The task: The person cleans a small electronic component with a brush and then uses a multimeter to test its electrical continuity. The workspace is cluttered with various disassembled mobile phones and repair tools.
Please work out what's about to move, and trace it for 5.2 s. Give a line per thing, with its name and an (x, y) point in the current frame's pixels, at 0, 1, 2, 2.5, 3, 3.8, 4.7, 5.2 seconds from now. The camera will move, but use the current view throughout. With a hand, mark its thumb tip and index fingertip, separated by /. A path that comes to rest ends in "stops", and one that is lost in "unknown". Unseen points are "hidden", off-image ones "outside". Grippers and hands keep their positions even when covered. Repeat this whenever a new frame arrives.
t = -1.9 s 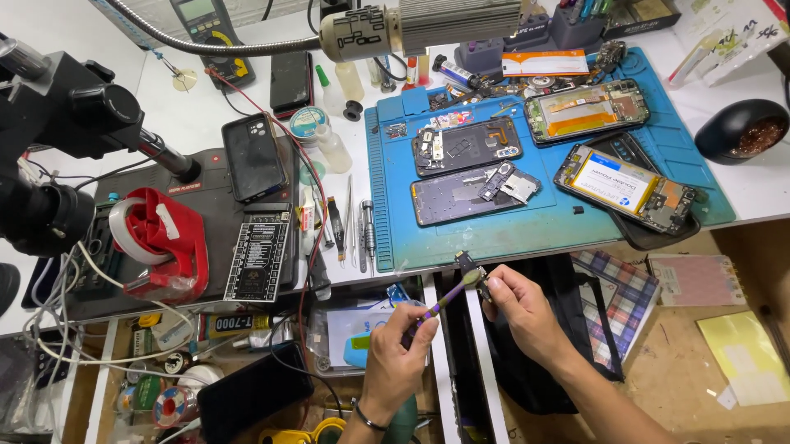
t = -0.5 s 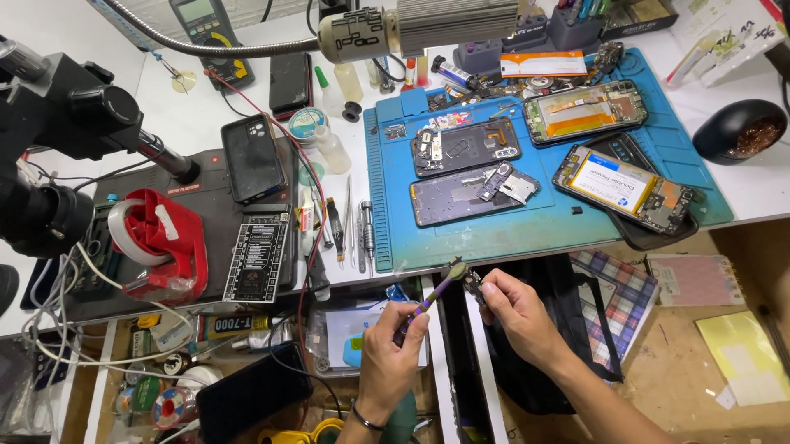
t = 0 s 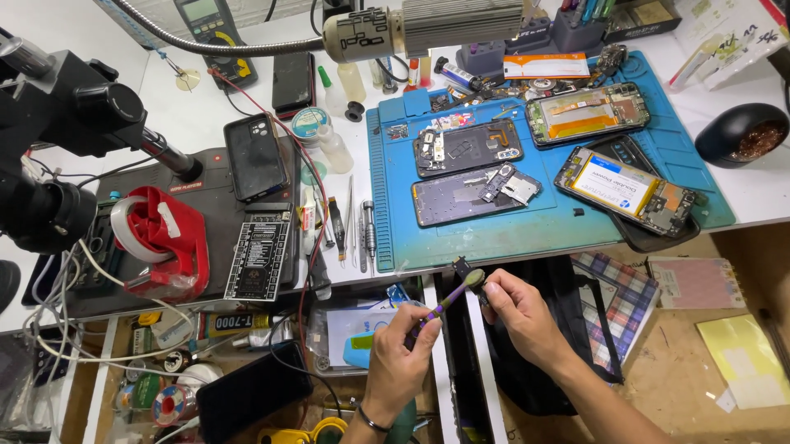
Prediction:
purple and green toothbrush: (444, 305) (407, 292) (417, 292) (434, 305) (450, 312) (436, 304) (421, 301) (442, 308)
small black circuit board: (472, 279) (434, 323) (445, 321) (454, 305) (456, 314) (469, 311) stops
left hand: (437, 321)/(433, 325) (415, 307)/(416, 318) (422, 313)/(422, 323) (437, 327)/(426, 338) (452, 332)/(441, 346) (433, 319)/(430, 316) (418, 319)/(416, 316) (434, 322)/(434, 322)
right hand: (487, 285)/(489, 309) (454, 324)/(471, 346) (461, 313)/(474, 336) (471, 300)/(469, 306) (461, 309)/(465, 337) (466, 304)/(469, 325) stops

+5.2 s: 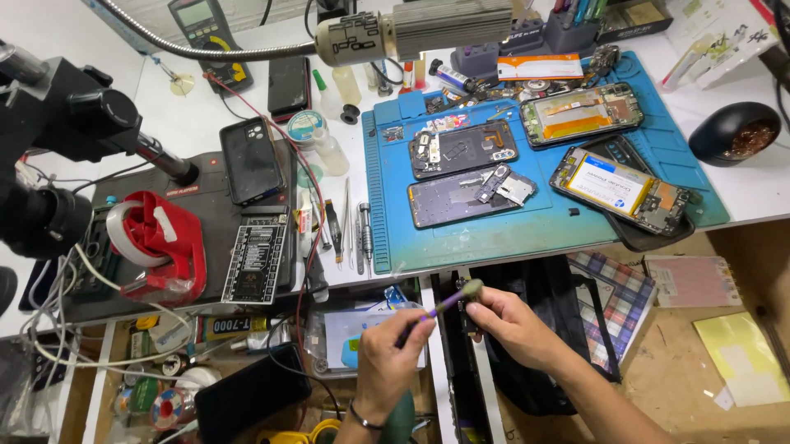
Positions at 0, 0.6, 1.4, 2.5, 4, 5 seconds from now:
purple and green toothbrush: (439, 308) (433, 309) (442, 320) (457, 327) (423, 308) (429, 315)
small black circuit board: (470, 310) (484, 305) (479, 299) (485, 298) (485, 300) (476, 299)
left hand: (431, 322)/(431, 322) (427, 326)/(427, 323) (431, 335)/(429, 330) (445, 344)/(441, 346) (419, 325)/(414, 323) (418, 334)/(411, 326)
right hand: (468, 306)/(467, 322) (488, 305)/(475, 324) (480, 298)/(467, 315) (494, 300)/(493, 320) (490, 300)/(496, 324) (476, 298)/(470, 317)

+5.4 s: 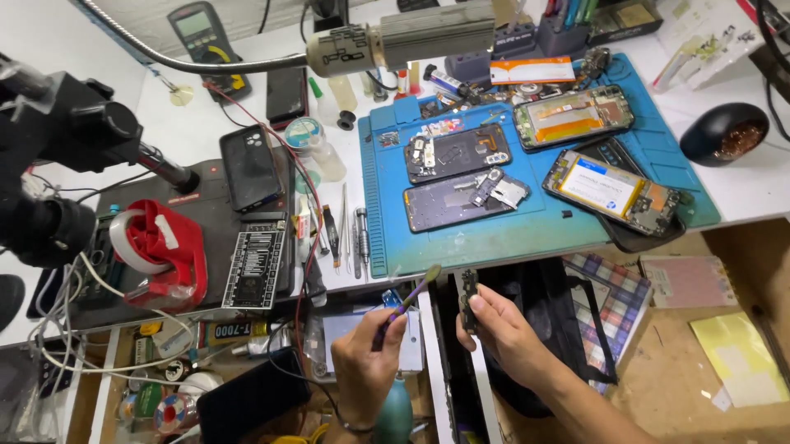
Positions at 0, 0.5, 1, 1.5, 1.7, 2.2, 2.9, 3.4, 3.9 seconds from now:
purple and green toothbrush: (407, 303) (447, 332) (443, 317) (355, 333) (350, 343) (349, 354) stops
small black circuit board: (468, 302) (484, 315) (485, 308) (478, 289) (446, 311) (400, 339) (370, 303) (443, 288) (456, 303)
left hand: (406, 323)/(397, 316) (434, 354)/(435, 341) (431, 338)/(428, 331) (350, 344)/(339, 336) (379, 350)/(371, 319) (395, 356)/(396, 345) (363, 318)/(362, 311) (433, 298)/(432, 285) (450, 308)/(438, 280)
right hand: (468, 298)/(468, 322) (491, 313)/(500, 340) (488, 302)/(497, 328) (482, 290)/(467, 304) (453, 315)/(459, 342) (430, 347)/(411, 322) (439, 322)/(435, 327) (487, 291)/(443, 315) (471, 295)/(482, 326)

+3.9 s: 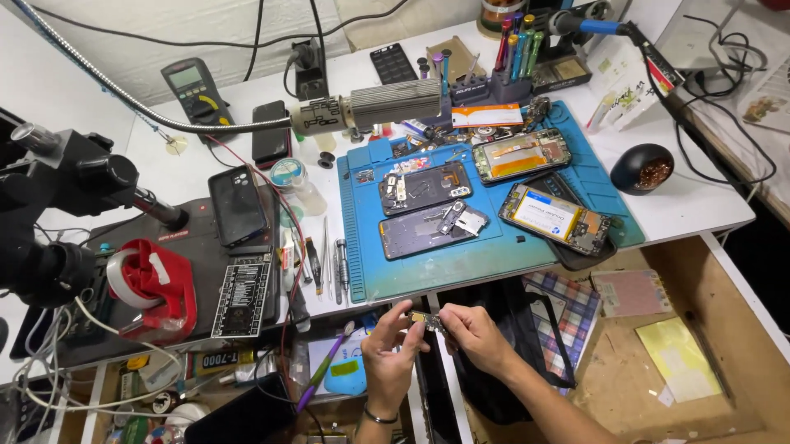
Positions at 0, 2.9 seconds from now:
small black circuit board: (427, 321) (472, 312)
left hand: (422, 325)/(411, 301) (234, 132)/(201, 103)
right hand: (440, 313)/(451, 340) (479, 315)/(472, 312)

